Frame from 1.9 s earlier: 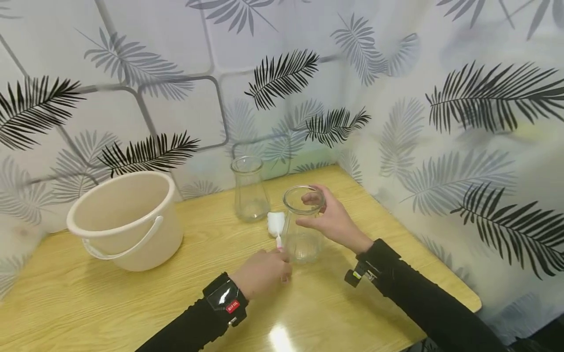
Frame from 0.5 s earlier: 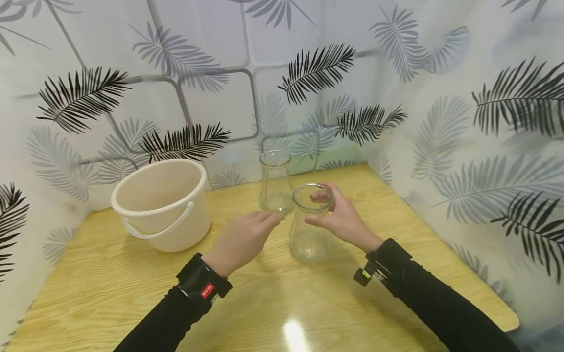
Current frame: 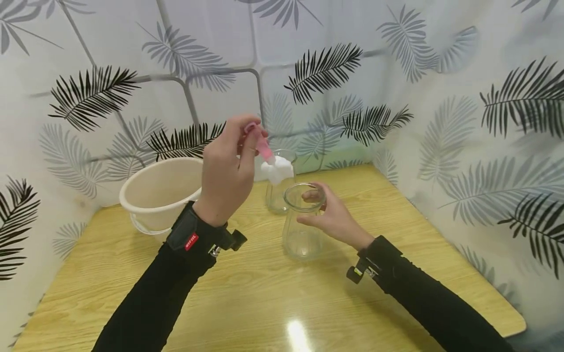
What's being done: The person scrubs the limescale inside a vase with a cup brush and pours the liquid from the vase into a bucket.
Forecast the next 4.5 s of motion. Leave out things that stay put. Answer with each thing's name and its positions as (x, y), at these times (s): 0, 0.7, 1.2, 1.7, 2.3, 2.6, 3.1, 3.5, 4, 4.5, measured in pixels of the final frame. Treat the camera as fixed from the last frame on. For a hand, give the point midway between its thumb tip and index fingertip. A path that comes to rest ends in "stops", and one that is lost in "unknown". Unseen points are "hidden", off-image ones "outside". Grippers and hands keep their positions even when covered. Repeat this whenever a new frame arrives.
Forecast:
clear glass vase: (303, 223) (304, 224) (304, 222) (296, 225) stops
cup brush with pink handle and white sponge head: (270, 156) (305, 217) (303, 217) (300, 208) (295, 219) (296, 216) (292, 219) (291, 212) stops
left hand: (265, 134) (311, 190) (311, 196) (301, 193) (303, 193) (300, 196) (297, 197) (293, 193) (290, 201) (296, 192)
right hand: (303, 198) (301, 198) (297, 201) (285, 206) (285, 204) (284, 208) (283, 206) stops

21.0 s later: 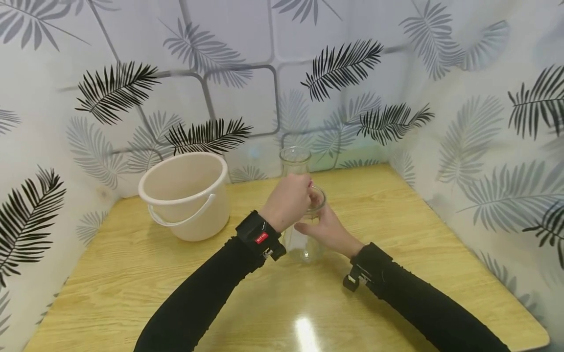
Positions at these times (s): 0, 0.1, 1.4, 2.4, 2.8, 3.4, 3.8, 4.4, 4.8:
right hand: (298, 204) (297, 205) (296, 206) (299, 203) (297, 205) (297, 205) (298, 203) (298, 205) (313, 195)

